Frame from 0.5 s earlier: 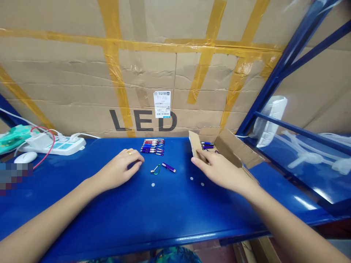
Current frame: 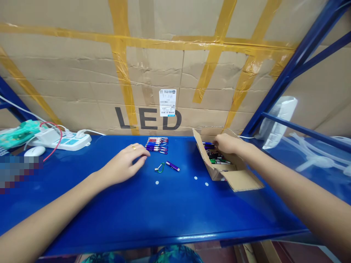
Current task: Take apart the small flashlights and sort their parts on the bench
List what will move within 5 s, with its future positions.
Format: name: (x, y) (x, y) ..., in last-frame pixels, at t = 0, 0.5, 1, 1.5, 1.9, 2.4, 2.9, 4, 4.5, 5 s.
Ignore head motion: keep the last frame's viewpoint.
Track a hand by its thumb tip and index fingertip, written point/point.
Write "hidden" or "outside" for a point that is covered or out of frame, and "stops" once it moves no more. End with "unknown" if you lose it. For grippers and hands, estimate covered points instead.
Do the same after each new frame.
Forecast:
end cap with green carabiner: (160, 168) (160, 168) (160, 168) (160, 168) (160, 168) (160, 168) (160, 168) (187, 140) hidden hidden
end cap with purple carabiner: hidden hidden hidden hidden (182, 156) (179, 162) (176, 160) stops
left hand: (146, 157)/(149, 158) (143, 145)/(147, 148) (134, 148)/(141, 150) (134, 149)/(140, 151) (138, 153)/(143, 155) (138, 157)/(142, 161) (137, 168)/(143, 166) (136, 162)/(142, 166) (124, 164)/(141, 166) (127, 167)/(128, 163)

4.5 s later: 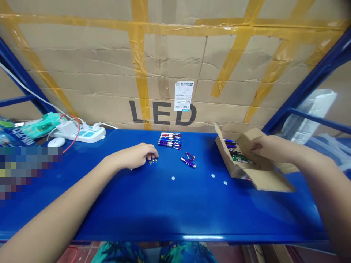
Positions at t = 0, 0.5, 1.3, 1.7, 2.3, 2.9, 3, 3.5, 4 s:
green flashlight body: hidden (136, 164) (213, 155) (243, 152) stops
left hand: (141, 158)/(157, 161) (144, 161)/(144, 158) (178, 131)/(178, 135) (153, 132)/(154, 133) (151, 134)/(153, 135) stops

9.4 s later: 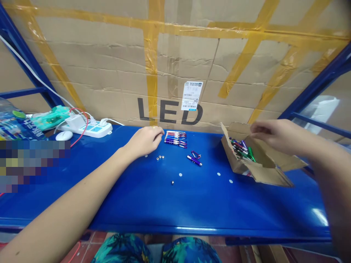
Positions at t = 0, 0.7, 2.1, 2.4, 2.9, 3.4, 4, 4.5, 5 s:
small open cardboard box: (254, 157) (254, 157) (254, 157) (254, 157) (254, 157) (254, 157) (262, 158) hidden hidden
left hand: (161, 134)/(164, 135) (164, 140)/(167, 143) (159, 158)/(162, 157) (152, 148)/(156, 146) (164, 144)/(167, 142) (249, 145)/(252, 147) (182, 150)/(187, 150) (177, 153)/(180, 157) (165, 159)/(166, 162)
right hand: (247, 137)/(247, 140) (180, 163)/(179, 167) (185, 164)/(182, 166) (161, 162)/(159, 162) (193, 151)/(190, 151) (258, 151)/(252, 150) (228, 147)/(230, 140) unknown

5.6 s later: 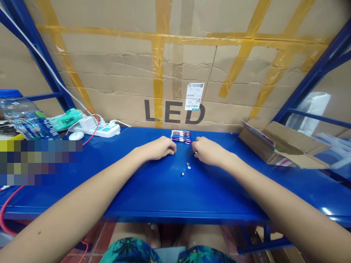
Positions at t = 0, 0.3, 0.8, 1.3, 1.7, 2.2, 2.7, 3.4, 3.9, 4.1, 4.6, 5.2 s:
left hand: (172, 152)/(175, 156) (174, 150)/(175, 153) (177, 149)/(180, 150) (188, 151)/(194, 149) (189, 153)/(196, 152) (188, 153)/(190, 154) (187, 156)/(185, 153) (190, 150)/(190, 149) (189, 148)/(192, 148) (189, 147)/(192, 148) (193, 151)/(193, 152) (193, 151)/(193, 151)
right hand: (199, 152)/(198, 155) (191, 152)/(187, 150) (188, 152)/(185, 142) (188, 156)/(186, 144) (188, 157)/(185, 145) (188, 156)/(186, 148) (191, 152)/(191, 145) (193, 141)/(194, 143) (193, 144)/(194, 142) stops

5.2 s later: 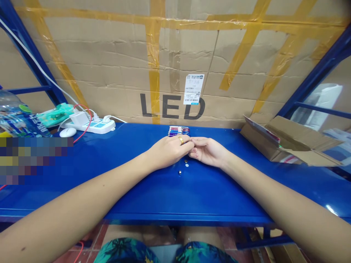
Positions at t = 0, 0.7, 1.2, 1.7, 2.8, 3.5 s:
small black and silver flashlight part: (180, 173) (180, 173) (180, 173) (180, 173) (179, 149) hidden
left hand: (190, 148)/(190, 148) (187, 139)/(191, 135) (187, 142)/(188, 143) (186, 146)/(183, 141) (178, 147)/(177, 147) (186, 147)/(186, 150)
right hand: (190, 142)/(191, 140) (185, 144)/(186, 136) (185, 146)/(187, 145) (185, 145)/(188, 144) (187, 152)/(184, 151) (186, 153)/(186, 152)

